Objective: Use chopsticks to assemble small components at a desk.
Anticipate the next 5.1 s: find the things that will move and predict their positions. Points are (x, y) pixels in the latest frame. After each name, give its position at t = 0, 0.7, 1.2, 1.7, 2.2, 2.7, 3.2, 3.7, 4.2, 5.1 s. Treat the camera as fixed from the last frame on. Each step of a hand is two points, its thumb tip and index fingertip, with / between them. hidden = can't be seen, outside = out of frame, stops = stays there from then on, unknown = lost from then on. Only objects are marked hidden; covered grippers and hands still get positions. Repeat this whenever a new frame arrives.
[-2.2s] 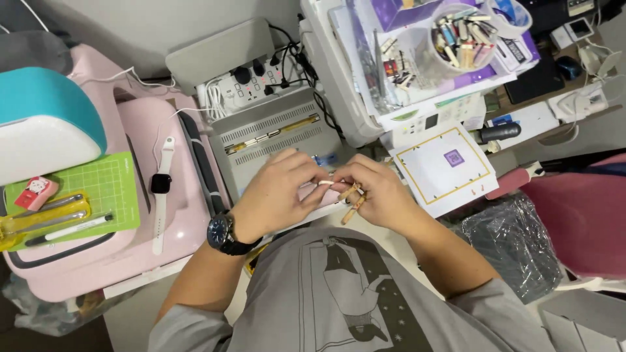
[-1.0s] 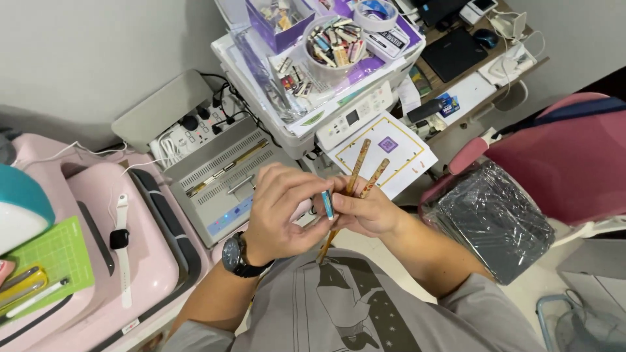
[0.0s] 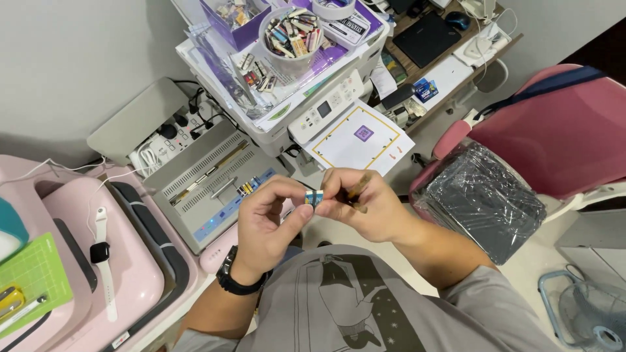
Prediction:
pair of patterned wooden chopsticks: (354, 194) (377, 241) (371, 237) (362, 245) (358, 251) (356, 251) (366, 244) (371, 232) (379, 197) (381, 196)
miniature teal and white book: (314, 198) (322, 227) (319, 250) (318, 259) (307, 228) (315, 224) (325, 217) (332, 207) (329, 199) (330, 179)
left hand: (310, 206)/(308, 199) (320, 232)/(319, 229) (315, 256)/(314, 244) (310, 264)/(309, 252) (307, 237)/(303, 223) (317, 227)/(310, 223) (329, 219)/(320, 218) (336, 209)/(329, 207) (326, 200)/(323, 197) (332, 183)/(325, 174)
right hand: (317, 206)/(325, 205) (330, 225)/(325, 229) (331, 244)/(323, 239) (329, 253)/(318, 245) (311, 232)/(308, 219) (320, 223)/(322, 223) (335, 217)/(336, 217) (340, 207)/(342, 209) (347, 188)/(346, 194) (337, 181)/(335, 172)

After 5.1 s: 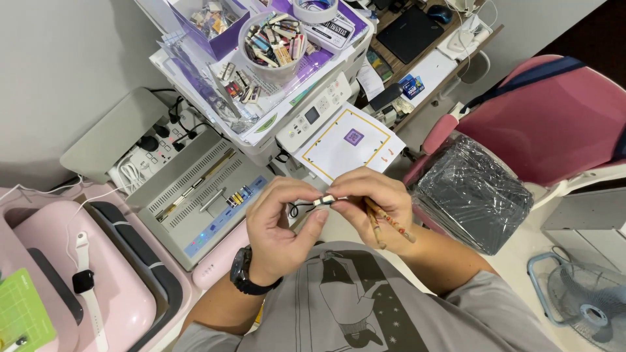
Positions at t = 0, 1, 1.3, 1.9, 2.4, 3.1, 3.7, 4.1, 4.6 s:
pair of patterned wooden chopsticks: (379, 215) (382, 218) (385, 230) (387, 226) (396, 240) (404, 255) (396, 248) (397, 250) (394, 256)
miniature teal and white book: (324, 200) (336, 236) (337, 245) (343, 243) (352, 255) (369, 267) (356, 252) (344, 245) (331, 235)
left hand: (326, 205)/(318, 195) (339, 236)/(336, 232) (338, 248)/(335, 238) (342, 246)/(339, 237) (351, 259)/(348, 251) (371, 265)/(367, 258) (359, 253)/(354, 246) (354, 251)/(346, 236) (330, 237)/(326, 224)
right hand: (331, 201)/(328, 192) (342, 230)/(340, 229) (350, 238)/(343, 235) (356, 236)/(345, 233) (367, 248)/(355, 243) (386, 262)/(375, 254) (363, 257)/(375, 246) (359, 238)/(359, 241) (353, 273)/(349, 242)

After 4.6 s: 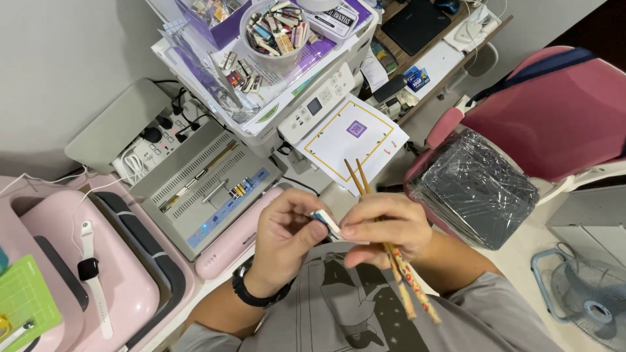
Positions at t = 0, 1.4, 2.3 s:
pair of patterned wooden chopsticks: (389, 246) (418, 221) (358, 228)
miniature teal and white book: (327, 225) (370, 243) (310, 243)
left hand: (325, 227)/(322, 214) (368, 243)/(365, 233) (309, 241)/(310, 232)
right hand: (347, 263)/(344, 232) (384, 235)/(375, 233) (325, 238)/(317, 233)

